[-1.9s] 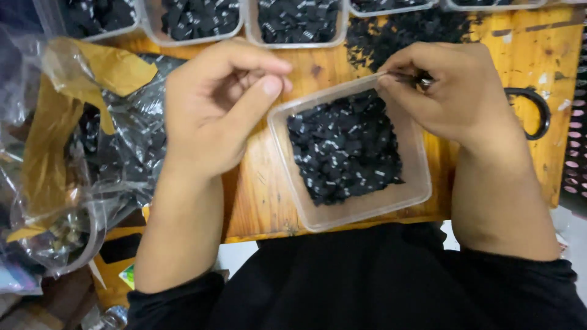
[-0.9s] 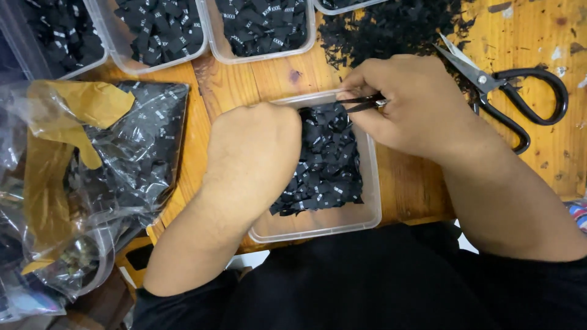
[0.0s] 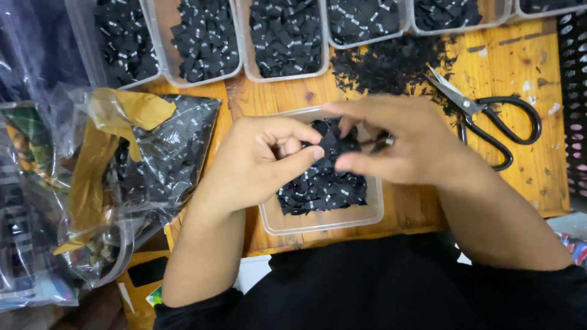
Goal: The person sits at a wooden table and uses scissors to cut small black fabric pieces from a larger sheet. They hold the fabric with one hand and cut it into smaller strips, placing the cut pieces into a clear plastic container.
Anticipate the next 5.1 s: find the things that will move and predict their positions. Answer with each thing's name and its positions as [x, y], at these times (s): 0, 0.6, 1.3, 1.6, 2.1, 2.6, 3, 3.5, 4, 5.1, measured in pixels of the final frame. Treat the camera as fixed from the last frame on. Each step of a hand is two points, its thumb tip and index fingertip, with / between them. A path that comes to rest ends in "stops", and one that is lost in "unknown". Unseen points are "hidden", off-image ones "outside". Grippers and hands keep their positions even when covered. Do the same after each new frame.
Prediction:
small black thread snips: [378, 141] [380, 148] [350, 154] [345, 152] [374, 160] [360, 183] [335, 180] [355, 167] [373, 139] [394, 131]
bunch of black fabric labels: [334, 142] [324, 130] [303, 150] [295, 143] [295, 146] [288, 152] [298, 149] [298, 147] [301, 156] [290, 161]
small black fabric label: hidden hidden hidden hidden hidden hidden hidden hidden [322, 140] [337, 125]
left hand: [318, 151]/[322, 146] [317, 143]/[316, 147] [286, 116]/[333, 109] [279, 116]/[314, 112] [280, 118]/[315, 122] [284, 119]/[310, 133] [285, 123]/[318, 127] [288, 128]/[312, 124] [306, 133]/[317, 131] [297, 151]/[306, 143]
right hand: [337, 164]/[323, 113] [333, 150]/[331, 111] [313, 160]/[309, 119] [314, 144]/[303, 118] [328, 150]/[327, 137] [314, 166]/[311, 150] [303, 176]/[315, 154] [312, 170]/[319, 154] [319, 162]/[341, 148] [343, 133]/[342, 125]

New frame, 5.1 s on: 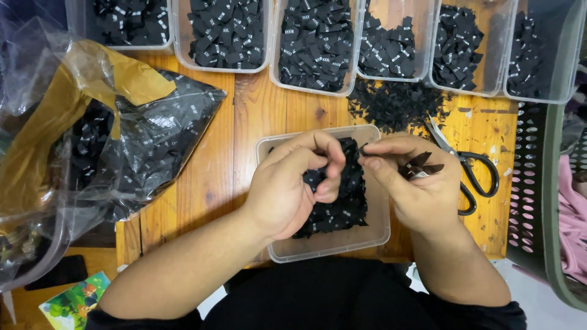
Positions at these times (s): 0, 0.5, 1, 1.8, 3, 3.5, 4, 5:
clear square plastic container of black labels: [323, 193] [323, 193] [287, 216] [326, 226] stops
small black thread snips: [420, 168] [421, 174] [391, 147] [376, 116] [379, 124] [373, 125] [364, 118] [347, 124]
bunch of black fabric labels: [316, 176] [310, 176] [238, 109] [278, 111] [291, 117] [295, 120] [285, 113] [287, 116]
small black fabric label: [363, 149] [359, 169] [304, 97] [331, 113] [336, 117] [335, 122] [329, 107] [331, 110]
left hand: [323, 167]/[339, 162] [355, 175]/[352, 175] [291, 101]/[291, 105] [320, 119]/[320, 112] [330, 120]/[331, 112] [329, 125]/[330, 118] [325, 112]/[325, 103] [327, 117]/[329, 107]
right hand: [367, 158]/[369, 151] [367, 166]/[362, 162] [354, 154]/[349, 137] [332, 129]/[336, 112] [349, 120]/[344, 110] [341, 122]/[341, 118] [377, 110]/[345, 109] [348, 121]/[338, 135]

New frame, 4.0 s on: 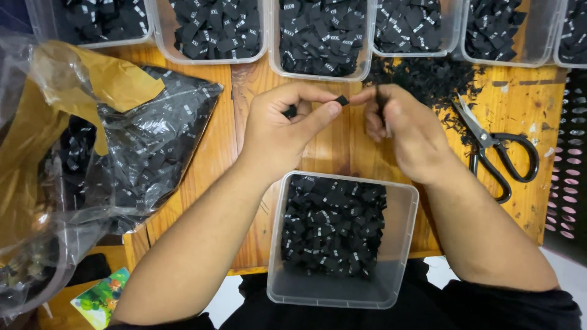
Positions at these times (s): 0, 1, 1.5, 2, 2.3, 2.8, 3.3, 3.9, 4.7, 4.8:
small black thread snips: [382, 110] [362, 118] [363, 118] [365, 114] [379, 119] [391, 96] [383, 106] [380, 115] [396, 101] [395, 105]
bunch of black fabric labels: [290, 112] [292, 116] [292, 115] [294, 117] [306, 124] [302, 119] [155, 85] [297, 123] [317, 140] [315, 143]
small black fabric label: [341, 101] [344, 104] [344, 105] [344, 107] [353, 121] [356, 110] hidden hidden hidden hidden
left hand: [336, 108]/[336, 97] [339, 112]/[340, 101] [340, 112]/[341, 101] [339, 114]/[338, 106] [349, 126]/[350, 119] [338, 112]/[344, 107] [184, 34]/[186, 29] [302, 102]/[335, 95] [329, 116]/[347, 110] [335, 115]/[348, 116]
right hand: [399, 102]/[359, 100] [364, 116]/[352, 131] [361, 116]/[353, 131] [368, 115]/[355, 129] [357, 125]/[357, 122] [369, 111]/[368, 110] [366, 115]/[357, 109] [355, 126]/[353, 117] [365, 107]/[366, 102] [365, 107]/[367, 104]

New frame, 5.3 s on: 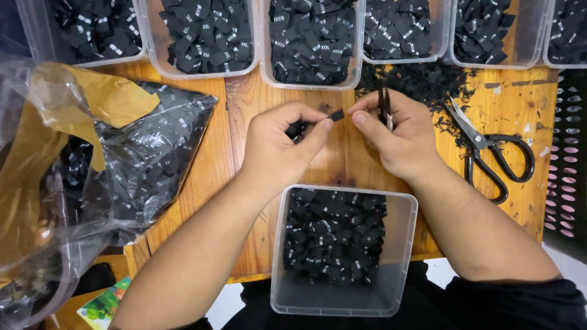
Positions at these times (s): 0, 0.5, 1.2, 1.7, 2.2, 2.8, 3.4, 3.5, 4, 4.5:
small black thread snips: [385, 108] [383, 110] [383, 111] [407, 86] [382, 132] [378, 133] [380, 119] [380, 119] [391, 111] [390, 112]
bunch of black fabric labels: [295, 130] [300, 132] [298, 132] [307, 134] [322, 142] [320, 145] [303, 133] stops
small black fabric label: [337, 116] [341, 121] [340, 116] [365, 61] hidden hidden hidden hidden hidden hidden
left hand: [328, 120]/[331, 115] [327, 121]/[337, 122] [329, 121]/[334, 125] [340, 121]/[347, 125] [322, 149]/[355, 117] [329, 138]/[353, 120] [335, 127]/[336, 121] [334, 126]/[338, 124] [331, 121]/[337, 130] [335, 123]/[340, 133]
right hand: [356, 109]/[355, 105] [353, 114]/[354, 112] [352, 109]/[354, 107] [376, 67]/[379, 64] [332, 133]/[329, 119] [344, 125]/[339, 122] [347, 124]/[347, 119] [347, 124]/[347, 121] [359, 112]/[357, 111] [357, 112]/[358, 111]

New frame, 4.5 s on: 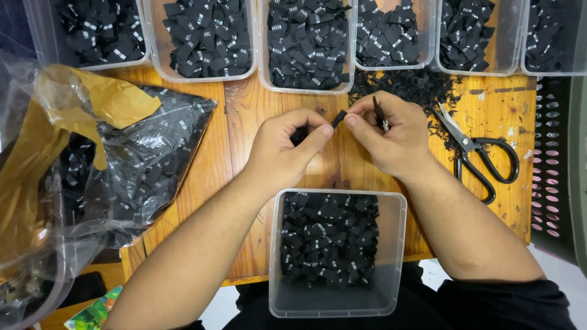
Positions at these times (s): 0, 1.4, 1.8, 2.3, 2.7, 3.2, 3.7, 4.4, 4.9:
small black thread snips: [380, 115] [363, 127] [364, 125] [365, 125] [365, 123] [362, 133] [357, 151] [361, 127] [376, 124]
bunch of black fabric labels: [298, 136] [222, 104] [175, 94] [155, 89] [91, 83] [293, 140] [311, 159] [312, 153] [312, 150]
small black fabric label: [338, 119] [258, 83] hidden hidden hidden hidden hidden hidden hidden
left hand: [328, 125]/[333, 134] [254, 100]/[260, 103] [210, 73]/[223, 80] [184, 60]/[199, 66] [68, 43]/[93, 31] [294, 125]/[324, 91] [318, 135]/[349, 122] [316, 153]/[352, 130] [321, 142]/[341, 111]
right hand: [349, 115]/[350, 114] [337, 128]/[335, 123] [338, 126]/[337, 124] [340, 127]/[338, 125] [340, 125]/[337, 124] [330, 136]/[327, 126] [313, 173]/[316, 146] [328, 144]/[338, 140] [341, 136]/[344, 133]

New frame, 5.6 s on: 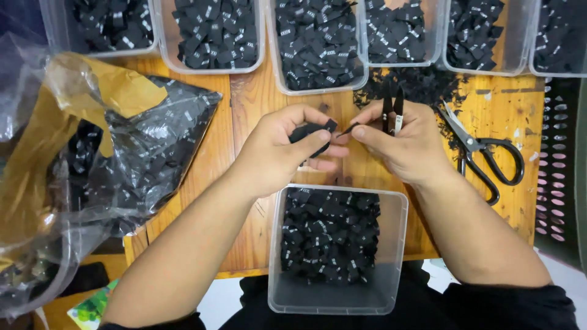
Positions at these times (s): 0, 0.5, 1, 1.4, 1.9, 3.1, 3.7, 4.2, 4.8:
small black thread snips: [393, 110] [384, 117] [386, 108] [394, 102] [286, 36] [378, 123] [395, 109] [384, 123] [363, 153]
bunch of black fabric labels: [310, 138] [311, 139] [313, 156] [314, 155] [324, 150] [325, 139] stops
small black fabric label: [348, 130] [340, 135] [343, 131] [350, 125] [246, 57] hidden hidden hidden hidden
left hand: [328, 133]/[328, 129] [333, 142]/[335, 137] [323, 136]/[340, 136] [322, 137]/[340, 140] [323, 147]/[347, 147] [338, 140]/[354, 117] [328, 138]/[348, 112] [332, 138]/[349, 117] [325, 131]/[346, 108]
right hand: [354, 129]/[357, 124] [340, 140]/[344, 115] [351, 131]/[356, 121] [357, 125]/[360, 117] [252, 61]/[259, 59] [349, 132]/[359, 132] [361, 121]/[360, 121] [358, 125]/[351, 129] [362, 143]/[341, 132]

